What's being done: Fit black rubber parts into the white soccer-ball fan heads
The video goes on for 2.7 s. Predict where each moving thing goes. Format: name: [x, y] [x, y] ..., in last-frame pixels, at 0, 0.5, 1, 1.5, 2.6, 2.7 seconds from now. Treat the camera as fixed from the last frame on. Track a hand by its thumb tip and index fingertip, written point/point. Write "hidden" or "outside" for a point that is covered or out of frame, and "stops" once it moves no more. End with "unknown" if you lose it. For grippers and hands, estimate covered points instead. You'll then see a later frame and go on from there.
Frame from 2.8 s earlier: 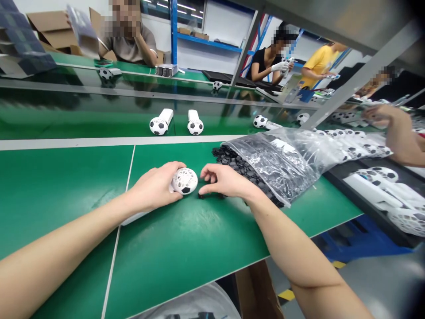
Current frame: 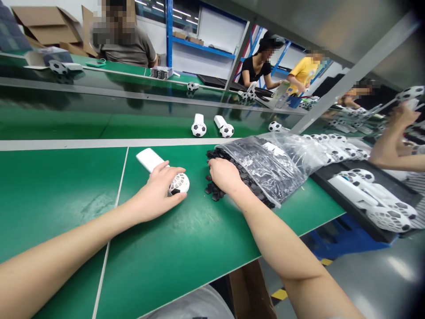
left hand: [184, 194]/[185, 174] [172, 200]/[188, 182] [183, 196]/[187, 181] [187, 199]/[186, 180] [173, 195]/[179, 175] [176, 196]/[179, 176]
right hand: [212, 168]/[209, 168] [189, 187]/[182, 189] [181, 191]/[187, 182] [201, 176]/[205, 170] [181, 187]/[177, 187] [178, 188]/[175, 190]

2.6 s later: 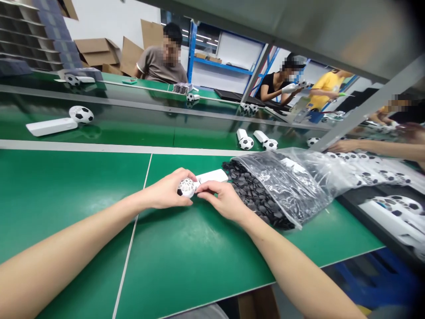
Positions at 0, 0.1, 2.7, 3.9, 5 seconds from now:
white soccer-ball handheld fan: [192, 186] [192, 186] [175, 136] stops
white soccer-ball handheld fan: hidden hidden [2, 167] [188, 182] [187, 183]
small black rubber part: hidden hidden hidden [201, 190] [188, 190]
left hand: [191, 202]/[197, 183] [193, 203]/[197, 184] [8, 178]/outside [195, 197]/[196, 167] [183, 187]/[196, 171]

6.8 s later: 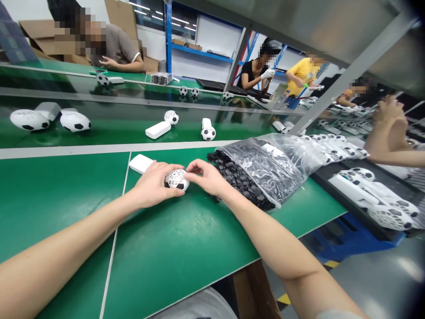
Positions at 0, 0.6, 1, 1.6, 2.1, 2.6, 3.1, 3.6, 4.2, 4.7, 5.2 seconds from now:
small black rubber part: [181, 186] [170, 188] hidden hidden hidden hidden hidden hidden hidden hidden hidden
small black rubber part: hidden hidden hidden hidden hidden hidden [202, 176] [196, 173] [190, 175] [180, 188] [180, 186]
left hand: [184, 190]/[182, 169] [180, 195]/[185, 174] [181, 195]/[187, 176] [184, 190]/[187, 179] [182, 190]/[177, 170] [166, 190]/[182, 171] [166, 191]/[181, 171] [174, 192]/[184, 175] [173, 193]/[185, 177] [178, 191]/[184, 177] [180, 189]/[184, 178]
right hand: [187, 174]/[191, 170] [205, 169]/[202, 171] [183, 188]/[183, 188] [181, 186]/[187, 184] [209, 175]/[208, 174] [211, 169]/[211, 173] [203, 175]/[201, 179] [196, 174]/[197, 170] [197, 173]/[193, 174] [185, 187]/[182, 190] [180, 185]/[182, 187]

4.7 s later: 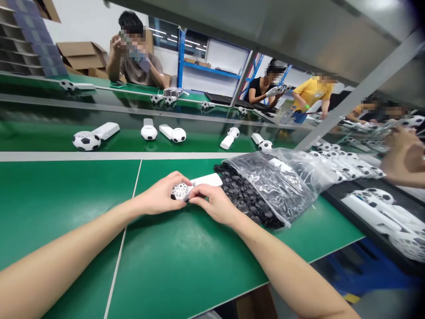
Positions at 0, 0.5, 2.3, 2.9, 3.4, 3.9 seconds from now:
white soccer-ball handheld fan: [186, 190] [186, 189] hidden hidden [177, 141] [177, 141]

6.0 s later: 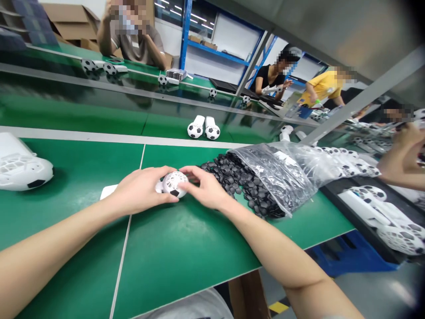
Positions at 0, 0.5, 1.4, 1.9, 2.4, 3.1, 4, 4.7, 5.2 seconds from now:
small black rubber part: [175, 192] [164, 188] [162, 187] [161, 187] [161, 186] hidden hidden hidden hidden
small black rubber part: hidden hidden [186, 183] [177, 190] [177, 189] [172, 194] [160, 193] hidden hidden
small black rubber part: hidden hidden hidden hidden hidden hidden [186, 184] [174, 193] [177, 192]
left hand: [178, 196]/[178, 174] [156, 179]/[178, 171] [161, 190]/[175, 170] [180, 195]/[177, 171] [180, 192]/[177, 173] [176, 201]/[179, 174] [172, 199]/[181, 176] [177, 198]/[183, 176] [184, 201]/[182, 179]
right hand: [181, 182]/[181, 169] [197, 170]/[197, 171] [187, 183]/[185, 184] [177, 190]/[181, 182] [177, 189]/[181, 175] [193, 166]/[190, 162] [188, 184]/[185, 185] [176, 194]/[179, 195] [194, 183]/[197, 176]

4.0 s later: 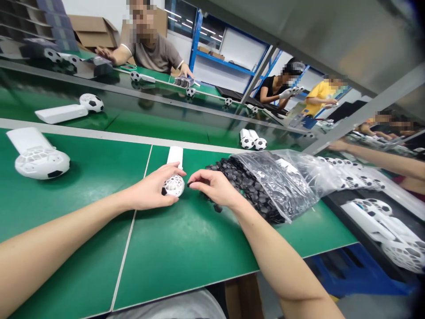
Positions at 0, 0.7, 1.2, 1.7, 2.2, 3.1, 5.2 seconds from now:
white soccer-ball handheld fan: [174, 180] [174, 180] [177, 180] [173, 176] [175, 179] [178, 178] [185, 131]
white soccer-ball handheld fan: [39, 158] [39, 158] [39, 158] [39, 158] [39, 158] [39, 158] [158, 180]
small black rubber part: [189, 184] [177, 192] [180, 191] hidden hidden hidden hidden
small black rubber part: hidden hidden hidden [197, 175] [185, 184] [180, 186] hidden
left hand: [175, 197]/[185, 177] [180, 196]/[186, 177] [186, 200]/[185, 179] [176, 194]/[179, 172] [170, 192]/[180, 172] [181, 188]/[180, 175] [165, 192]/[166, 169]
right hand: [191, 184]/[188, 185] [179, 192]/[182, 194] [196, 184]/[199, 178] [198, 178]/[196, 176] [187, 185]/[185, 186] [182, 185]/[183, 185] unknown

